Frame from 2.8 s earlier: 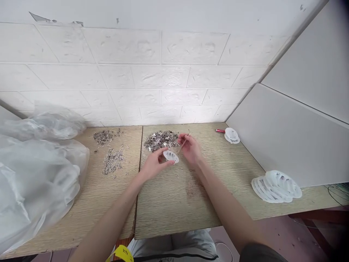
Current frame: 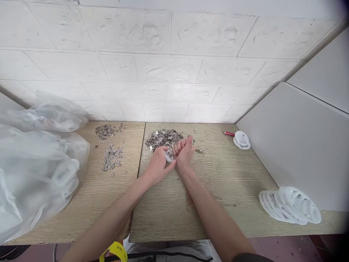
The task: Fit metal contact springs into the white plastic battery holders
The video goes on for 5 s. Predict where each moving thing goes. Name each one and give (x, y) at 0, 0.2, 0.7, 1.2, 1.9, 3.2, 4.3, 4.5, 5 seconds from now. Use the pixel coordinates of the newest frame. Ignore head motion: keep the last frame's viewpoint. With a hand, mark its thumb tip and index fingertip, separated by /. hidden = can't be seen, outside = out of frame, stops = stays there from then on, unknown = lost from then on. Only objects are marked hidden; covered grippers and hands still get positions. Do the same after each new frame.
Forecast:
white oval battery holder: (169, 156) (170, 156) (169, 156) (170, 156) (170, 156) (170, 155) (167, 157) (162, 152) (171, 158)
left hand: (174, 161)/(169, 153) (175, 160)/(169, 153) (174, 160)/(169, 153) (175, 159)/(169, 153) (176, 159)/(169, 153) (175, 162)/(168, 150) (164, 156)/(165, 155) (159, 150)/(158, 147) (167, 158)/(170, 158)
right hand: (192, 134)/(185, 149) (195, 136)/(187, 151) (190, 134)/(183, 149) (193, 134)/(185, 150) (192, 134)/(185, 148) (205, 131)/(193, 148) (178, 181)/(178, 176) (175, 178)/(178, 180) (174, 163)/(173, 158)

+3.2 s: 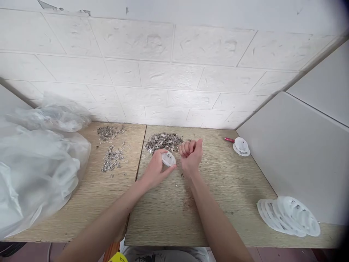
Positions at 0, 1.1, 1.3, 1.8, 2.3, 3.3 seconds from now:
white oval battery holder: (168, 159) (166, 161) (160, 155) (169, 162) (171, 204) (171, 211)
thin wooden stick: hidden hidden hidden (179, 163) (181, 190) (180, 195)
left hand: (173, 166)/(167, 153) (163, 160)/(164, 159) (158, 153)/(157, 151) (165, 162)/(168, 162) (169, 192)/(171, 193) (169, 198)/(171, 196)
right hand: (203, 137)/(192, 153) (176, 185)/(176, 180) (173, 182)/(176, 184) (173, 167)/(171, 162) (177, 192)/(182, 198) (179, 199)/(183, 203)

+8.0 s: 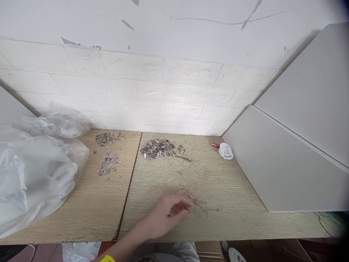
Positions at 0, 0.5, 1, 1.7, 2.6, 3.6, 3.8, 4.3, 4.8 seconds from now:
white oval battery holder: (226, 150) (226, 150) (226, 150) (204, 149) (194, 149) (166, 161) (165, 161) (164, 161) (163, 160)
white oval battery holder: (225, 155) (225, 155) (225, 155) (205, 154) hidden (196, 157) stops
thin wooden stick: hidden hidden (254, 225) hidden hidden (180, 158) stops
left hand: (189, 212)/(192, 209) (171, 200)/(174, 204) (151, 179)/(156, 180) (163, 167)/(167, 169) (167, 165)/(170, 166) (166, 160)/(166, 156) (165, 159)/(166, 156) (165, 159)/(165, 156) (163, 157)/(164, 154)

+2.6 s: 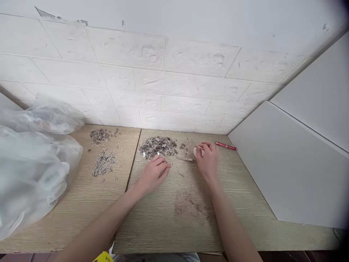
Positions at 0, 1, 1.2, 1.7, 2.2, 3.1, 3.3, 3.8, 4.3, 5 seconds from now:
white oval battery holder: (198, 151) (167, 166) (166, 166) (164, 165) (164, 163) (166, 167) (167, 167) (163, 169) (163, 169) (164, 165)
thin wooden stick: hidden (183, 160) (183, 160) (180, 159) (180, 160) (178, 160) (177, 160) (174, 159) (173, 160) (182, 158)
left hand: (168, 167)/(171, 168) (167, 162)/(167, 157) (166, 161)/(166, 157) (165, 160)/(166, 156) (164, 158)/(164, 154) (168, 162)/(168, 159) (168, 163)/(167, 159) (167, 162)/(166, 161) (165, 159)/(166, 160) (167, 163)/(164, 157)
right hand: (199, 147)/(197, 148) (177, 156)/(174, 157) (178, 154)/(175, 154) (175, 156)/(170, 153) (176, 157)/(172, 159) (171, 158)/(170, 159) (170, 159)/(170, 160) (166, 161)/(169, 162) (168, 160)/(169, 162) (173, 155)/(173, 153)

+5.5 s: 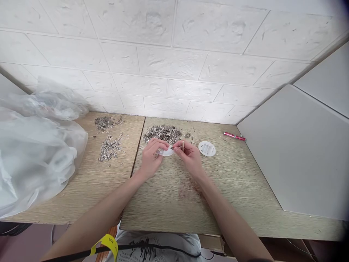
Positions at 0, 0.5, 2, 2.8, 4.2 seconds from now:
white oval battery holder: (166, 151) (166, 151) (168, 151) (171, 157) (169, 160)
left hand: (166, 148)/(168, 152) (166, 148)/(169, 152) (167, 148)/(169, 150) (176, 154)/(175, 150) (171, 154)/(171, 155)
right hand: (174, 147)/(173, 149) (174, 147)/(172, 150) (180, 143)/(178, 144) (176, 147)/(173, 149) (171, 151)/(172, 152)

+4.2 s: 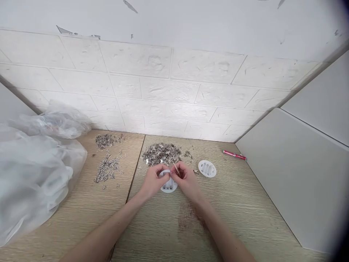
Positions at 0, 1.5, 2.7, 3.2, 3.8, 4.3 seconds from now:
white oval battery holder: (168, 182) (175, 168) (169, 166) stops
thin wooden stick: (177, 169) (184, 170) (182, 166) (187, 163) (187, 164) (185, 166)
left hand: (170, 175)/(170, 175) (175, 178)/(174, 159) (170, 170)/(169, 158) (171, 172)/(170, 159) stops
right hand: (170, 172)/(171, 173) (180, 164)/(181, 163) (179, 163)/(174, 164) (183, 160)/(182, 162) (181, 162)/(178, 164) (179, 164)/(175, 166)

